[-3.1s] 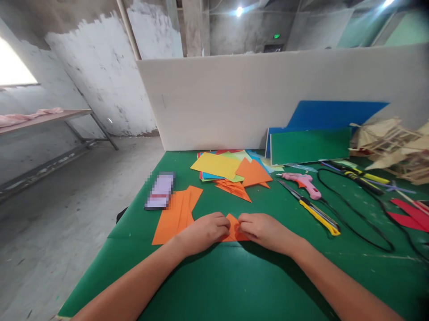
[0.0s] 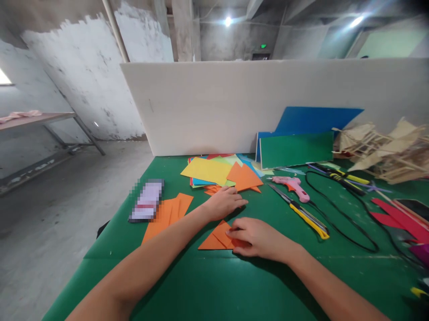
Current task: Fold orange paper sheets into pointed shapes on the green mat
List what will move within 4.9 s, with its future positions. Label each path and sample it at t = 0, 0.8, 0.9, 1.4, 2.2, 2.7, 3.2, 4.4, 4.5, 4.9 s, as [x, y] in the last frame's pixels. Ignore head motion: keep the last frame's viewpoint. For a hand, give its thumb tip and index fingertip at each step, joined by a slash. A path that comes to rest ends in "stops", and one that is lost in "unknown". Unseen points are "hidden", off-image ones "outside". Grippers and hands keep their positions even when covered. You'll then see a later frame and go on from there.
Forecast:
folded orange paper triangle: [222, 238] [245, 206] [245, 205] [248, 208] [243, 200] [243, 200] hidden hidden hidden hidden
creased orange paper sheet: [245, 177] [245, 177] [245, 177] [247, 178] [254, 173] [250, 177] [243, 181] [223, 236] [220, 235] [216, 235]
left hand: [238, 206]/[246, 203] [235, 209]/[241, 207] [235, 213]/[240, 212] [259, 237]/[256, 222] [225, 201]/[229, 192] [226, 194]/[232, 195] [225, 193]/[232, 192] [234, 239]/[224, 203] [227, 234]/[214, 199] [205, 221]/[199, 196]
right hand: [234, 250]/[228, 239] [250, 198]/[248, 201] [254, 196]/[250, 195] [251, 195]/[245, 186] [258, 192]/[255, 176] [256, 194]/[253, 178] [252, 207]/[243, 193] [238, 235]/[227, 234] [237, 236]/[226, 241] [241, 237]/[235, 240]

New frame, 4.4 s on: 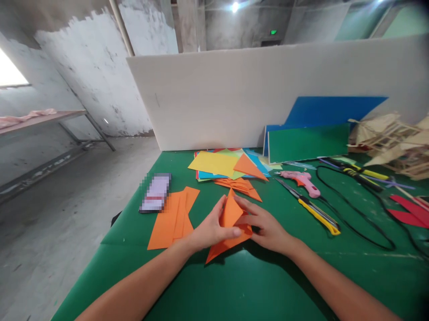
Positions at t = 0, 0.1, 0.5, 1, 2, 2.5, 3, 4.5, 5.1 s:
creased orange paper sheet: [230, 227] [227, 226] [223, 227] [225, 233] [227, 205] [233, 222] [235, 223] stops
left hand: [242, 230]/[231, 196] [234, 226]/[221, 191] [212, 213]/[206, 189] [207, 225]/[221, 211] [221, 217]/[221, 200] [223, 215]/[221, 224] [235, 222]/[222, 203] [234, 220]/[227, 216] [232, 217]/[224, 218]
right hand: [245, 227]/[234, 226] [244, 228]/[233, 232] [248, 229]/[242, 231] [251, 224]/[243, 228] [247, 211]/[243, 209] [248, 209]/[255, 213] [241, 222]/[232, 214] [239, 215]/[234, 214] [239, 216]/[234, 216]

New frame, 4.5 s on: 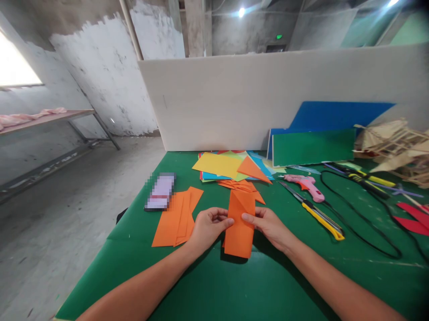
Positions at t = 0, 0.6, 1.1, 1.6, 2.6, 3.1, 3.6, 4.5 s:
creased orange paper sheet: [239, 224] [240, 225] [239, 225] [242, 228] [244, 237] [243, 237] [243, 236] [239, 222]
left hand: [238, 220]/[230, 216] [235, 217]/[228, 218] [233, 216]/[226, 216] [233, 220]/[231, 215] [238, 225]/[241, 218] [237, 224]/[240, 217] [238, 225]/[240, 216] [232, 220]/[231, 203]

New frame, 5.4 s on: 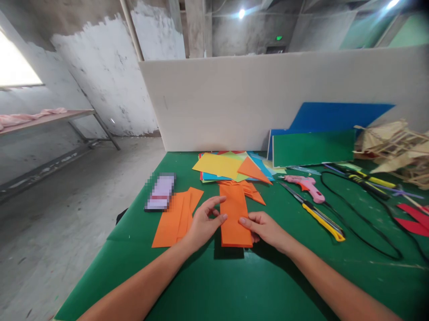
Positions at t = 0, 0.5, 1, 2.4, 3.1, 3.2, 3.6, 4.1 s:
creased orange paper sheet: [235, 216] [235, 216] [240, 227] [234, 237] stops
left hand: [227, 215]/[226, 198] [229, 220]/[227, 199] [232, 233]/[235, 207] [228, 237]/[231, 233] [227, 238]/[229, 231] [227, 238]/[229, 232] [226, 237]/[229, 235] [226, 237]/[231, 240]
right hand: [240, 219]/[245, 233] [238, 220]/[250, 234] [244, 213]/[241, 220] [239, 220]/[236, 211] [238, 221]/[234, 212] stops

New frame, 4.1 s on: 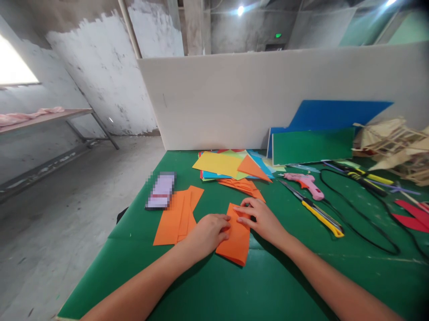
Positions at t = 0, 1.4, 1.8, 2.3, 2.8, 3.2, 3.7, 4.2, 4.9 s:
creased orange paper sheet: [235, 235] [235, 234] [235, 234] [234, 235] [234, 231] [233, 225] [234, 218] [236, 229] [243, 227]
left hand: [226, 234]/[231, 237] [227, 234]/[227, 243] [226, 234]/[233, 235] [226, 235]/[239, 231] [226, 236]/[238, 228] [226, 226]/[230, 214] [233, 224]/[234, 207] [234, 224]/[238, 212] [235, 216]/[229, 219]
right hand: [238, 218]/[232, 209] [248, 226]/[256, 219] [246, 240]/[253, 230] [240, 266]/[247, 246] [241, 264]/[247, 240] [246, 243]/[240, 227] [247, 222]/[237, 223] [244, 221]/[251, 232] [243, 219]/[248, 214]

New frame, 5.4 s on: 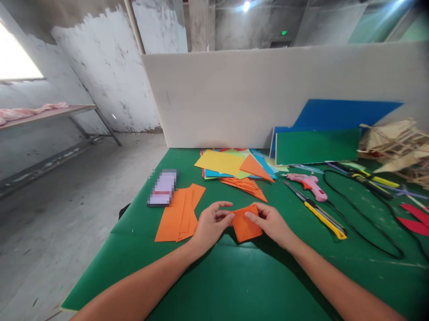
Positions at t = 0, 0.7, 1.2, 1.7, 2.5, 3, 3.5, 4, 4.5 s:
creased orange paper sheet: [246, 224] [247, 223] [247, 222] [247, 224] [245, 225] [245, 239] [239, 241] [231, 240] [222, 223]
left hand: [237, 214]/[232, 207] [239, 217]/[236, 213] [239, 215]/[235, 215] [239, 215]/[235, 216] [239, 212]/[232, 217] [242, 221]/[237, 224] [238, 220]/[230, 225] [228, 214]/[224, 219] [223, 203]/[217, 210]
right hand: [246, 214]/[248, 216] [246, 214]/[254, 219] [245, 214]/[252, 218] [248, 211]/[249, 215] [251, 207]/[253, 214] [244, 215]/[250, 223] [241, 220]/[249, 227] [239, 224]/[247, 232] [242, 225]/[235, 212]

